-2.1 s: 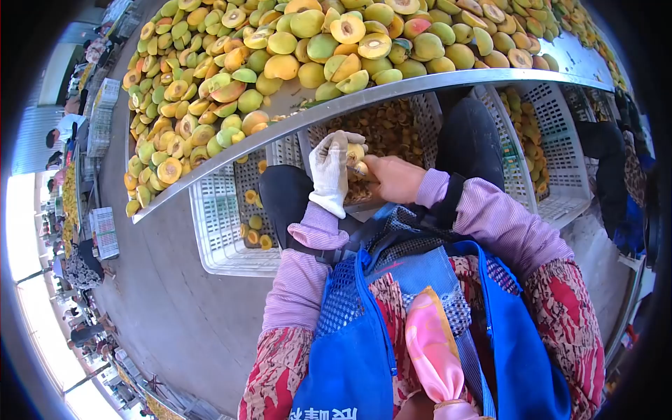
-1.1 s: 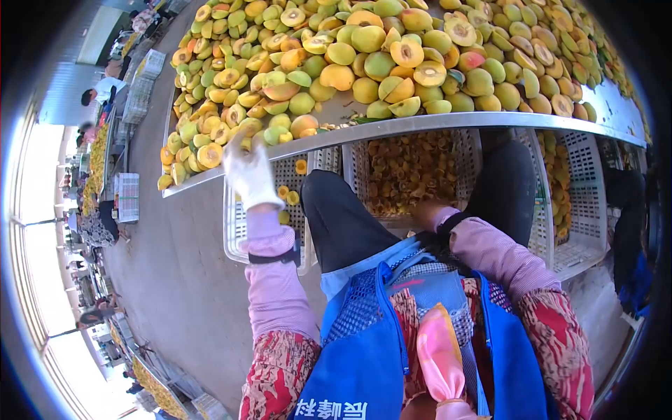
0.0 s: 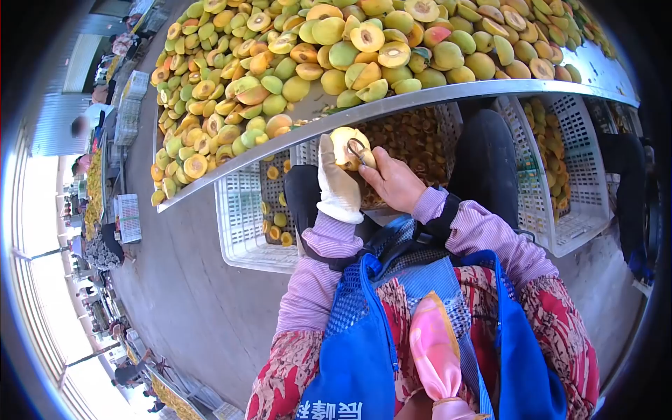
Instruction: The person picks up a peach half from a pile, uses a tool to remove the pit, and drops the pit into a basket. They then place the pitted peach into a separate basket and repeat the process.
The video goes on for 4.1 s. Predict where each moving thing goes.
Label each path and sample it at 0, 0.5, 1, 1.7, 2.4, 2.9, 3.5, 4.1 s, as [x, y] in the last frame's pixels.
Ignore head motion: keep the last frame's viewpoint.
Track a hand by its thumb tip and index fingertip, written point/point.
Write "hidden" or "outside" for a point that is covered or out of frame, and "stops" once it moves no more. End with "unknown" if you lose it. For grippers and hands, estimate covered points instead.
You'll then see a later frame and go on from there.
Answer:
wooden-handled pitting tool: [364, 155] [357, 162] [372, 175] [390, 190] [377, 179] [383, 182] [387, 184] [379, 135]
yellow-orange peach half: [349, 147] [346, 152] [361, 162] [377, 170] [364, 161] [224, 179] hidden hidden
large red-blushed peach half: [252, 96] [252, 96] [252, 96] [252, 96] [252, 96] [252, 96] [252, 96] [346, 141]
left hand: [321, 139]/[344, 131] [321, 141]/[338, 137] [348, 145]/[356, 144] [384, 167]/[389, 159] [340, 143]/[360, 139] [228, 160]/[213, 165] [257, 100]/[257, 83] [348, 149]/[319, 119]
right hand: [362, 168]/[373, 162] [356, 175]/[365, 164] [374, 195]/[372, 180] [398, 212]/[402, 208] [390, 196]/[390, 196] [409, 199]/[406, 189] [392, 196]/[398, 186] [362, 148]/[363, 149]

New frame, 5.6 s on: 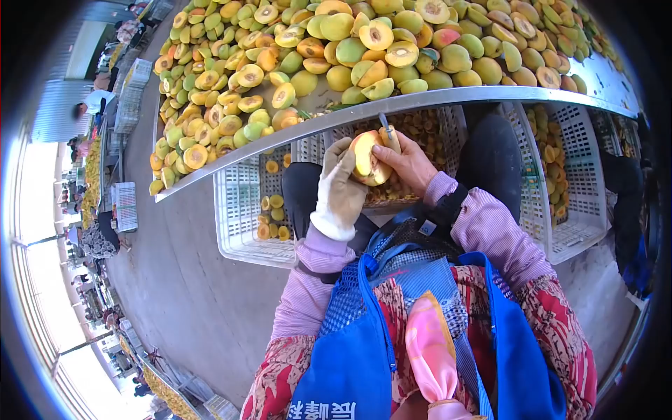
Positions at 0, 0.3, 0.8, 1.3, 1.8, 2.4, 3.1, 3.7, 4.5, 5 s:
wooden-handled pitting tool: [391, 136] [398, 143] [372, 155] [372, 163] [366, 149] [370, 158] [369, 161] [366, 158] [387, 171] [384, 172]
large red-blushed peach half: [370, 157] [368, 149] [354, 152] [356, 161] [368, 170] [362, 158] [362, 162] [357, 156] [375, 168] [370, 157]
left hand: [342, 152]/[352, 141] [336, 145]/[361, 135] [322, 142]/[348, 129] [322, 145]/[347, 135] [348, 144]/[363, 136] [337, 144]/[354, 135] [340, 148]/[345, 139] [330, 143]/[342, 133] [368, 144]/[374, 141] [374, 153]/[373, 136]
right hand: [371, 150]/[371, 143] [380, 145]/[378, 149] [373, 171]/[383, 157] [377, 182]/[385, 167] [372, 163]/[369, 141] [372, 177]/[384, 164] [379, 181]/[383, 167] [381, 177]/[382, 159] [400, 189]/[395, 170] [397, 188]/[395, 171]

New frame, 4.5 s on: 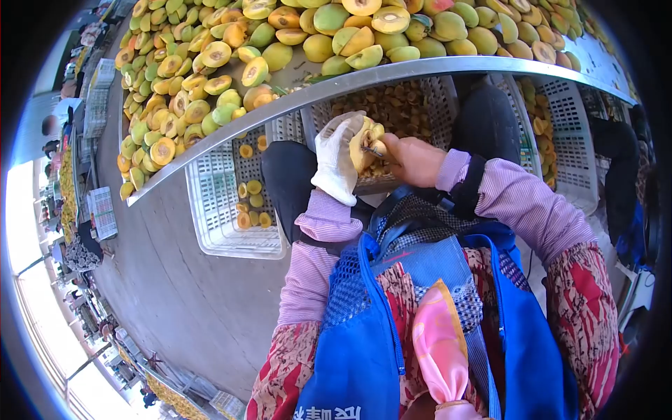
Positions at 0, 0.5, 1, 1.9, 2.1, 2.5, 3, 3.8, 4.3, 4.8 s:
wooden-handled pitting tool: [378, 148] [375, 149] [374, 129] [378, 139] [378, 128] [384, 128] [393, 123] [387, 106] [363, 143] [352, 146]
large red-blushed peach half: [364, 145] [359, 134] [342, 135] hidden hidden hidden hidden hidden hidden hidden
small peach piece: hidden hidden [368, 111] [372, 129] [373, 124] [366, 121] hidden hidden hidden hidden
yellow-green peach half: [254, 71] [254, 71] [254, 71] [254, 71] [254, 71] [254, 71] [254, 71] [351, 117] [340, 133] [337, 136]
left hand: [356, 119]/[362, 115] [367, 128]/[363, 109] [306, 121]/[328, 114] [377, 129]/[373, 124] [368, 107]/[372, 106] [376, 125]/[369, 107] [345, 116]/[329, 95] [318, 99]/[342, 85] [305, 122]/[335, 115] [294, 123]/[330, 117]
right hand: [393, 167]/[386, 146] [391, 166]/[387, 148] [375, 145]/[382, 132] [385, 158]/[388, 147] [393, 137]/[392, 129] [393, 131]/[392, 124] [395, 134]/[404, 120] [364, 126]/[360, 114] [363, 160]/[373, 149] [353, 161]/[354, 139]

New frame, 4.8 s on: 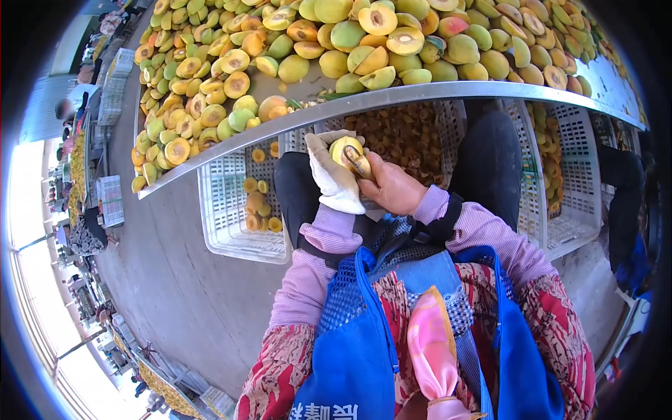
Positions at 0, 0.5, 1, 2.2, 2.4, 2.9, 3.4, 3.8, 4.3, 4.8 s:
wooden-handled pitting tool: [360, 164] [362, 171] [378, 181] [391, 180] [376, 176] [362, 163] [356, 166] [349, 158] [349, 156] [361, 165]
yellow-green peach half: [346, 153] [350, 157] [372, 166] hidden hidden hidden hidden hidden hidden hidden
green peach half: hidden hidden hidden hidden [237, 107] [341, 149] [343, 157] [334, 150] [333, 150] [343, 159]
left hand: [306, 138]/[341, 135] [315, 135]/[352, 143] [363, 142]/[375, 154] [230, 116]/[215, 123] [251, 99]/[235, 99] [309, 133]/[345, 129] [293, 140]/[346, 138] [284, 139]/[334, 130] [285, 139]/[334, 135] [300, 129]/[347, 143]
right hand: [360, 179]/[362, 157] [364, 189]/[360, 169] [389, 209]/[377, 196] [394, 194]/[395, 181] [382, 195]/[387, 181] [360, 183]/[366, 169] [355, 183]/[366, 168] [348, 174]/[356, 157] [348, 172]/[360, 155] [362, 182]/[364, 163]

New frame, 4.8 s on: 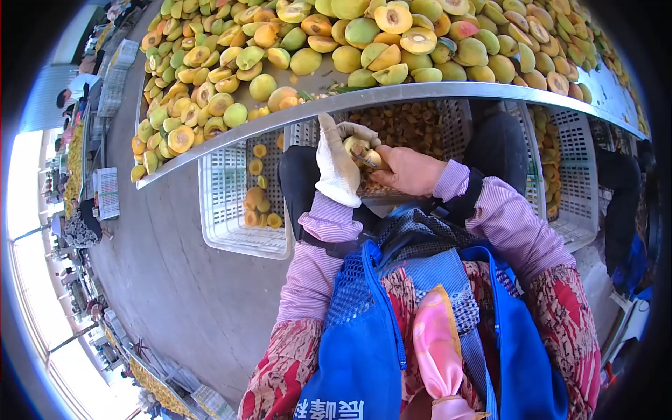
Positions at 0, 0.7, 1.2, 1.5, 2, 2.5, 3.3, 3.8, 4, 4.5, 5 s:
wooden-handled pitting tool: [371, 159] [398, 181] [404, 169] [389, 171] [379, 156] [376, 146] [396, 133] [385, 151] [382, 150] [377, 159] [390, 171]
green peach half: [356, 150] [387, 170] hidden hidden hidden hidden hidden hidden hidden hidden hidden
orange peach half: [282, 100] [282, 100] [282, 100] [288, 90] [293, 104] [361, 134] [374, 137] [368, 142] [368, 143] [368, 147] [385, 149]
left hand: [315, 118]/[360, 135] [380, 127]/[393, 160] [216, 127]/[211, 128] [306, 88]/[271, 92] [255, 96]/[286, 79] [337, 121]/[358, 114] [340, 125]/[364, 120] [351, 131]/[359, 122] [344, 129]/[357, 122] [350, 122]/[364, 125] [379, 129]/[386, 131]
right hand: [372, 174]/[374, 157] [397, 195]/[404, 203] [402, 180]/[408, 169] [390, 183]/[397, 171] [376, 175]/[381, 172] [374, 161]/[382, 141] [389, 151]/[390, 151] [382, 166]/[395, 160] [378, 164]/[391, 159] [379, 177]/[383, 163] [385, 192]/[384, 191]

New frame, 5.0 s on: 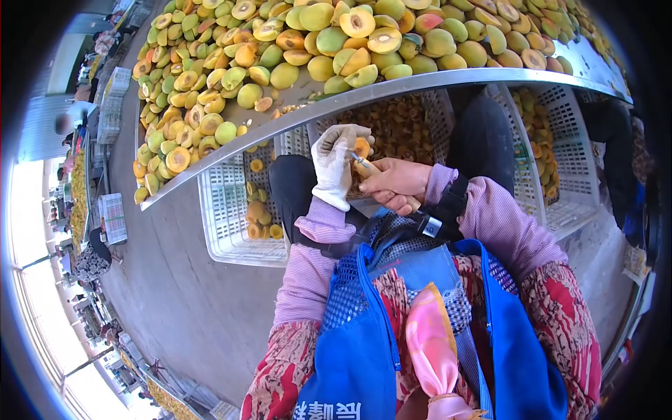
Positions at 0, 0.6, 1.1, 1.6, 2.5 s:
wooden-handled pitting tool: [366, 168] [369, 165] [388, 156] [372, 151] [345, 156]
round yellow-green peach half: [250, 96] [250, 96] [250, 96] [242, 87] [328, 149]
left hand: [350, 129]/[360, 131] [338, 135]/[353, 132] [219, 151]/[200, 150] [246, 80]/[246, 81] [278, 141]/[327, 130]
right hand: [363, 188]/[364, 188] [384, 179]/[383, 165] [386, 168]/[395, 156] [369, 166]/[376, 154] [348, 174]/[353, 158]

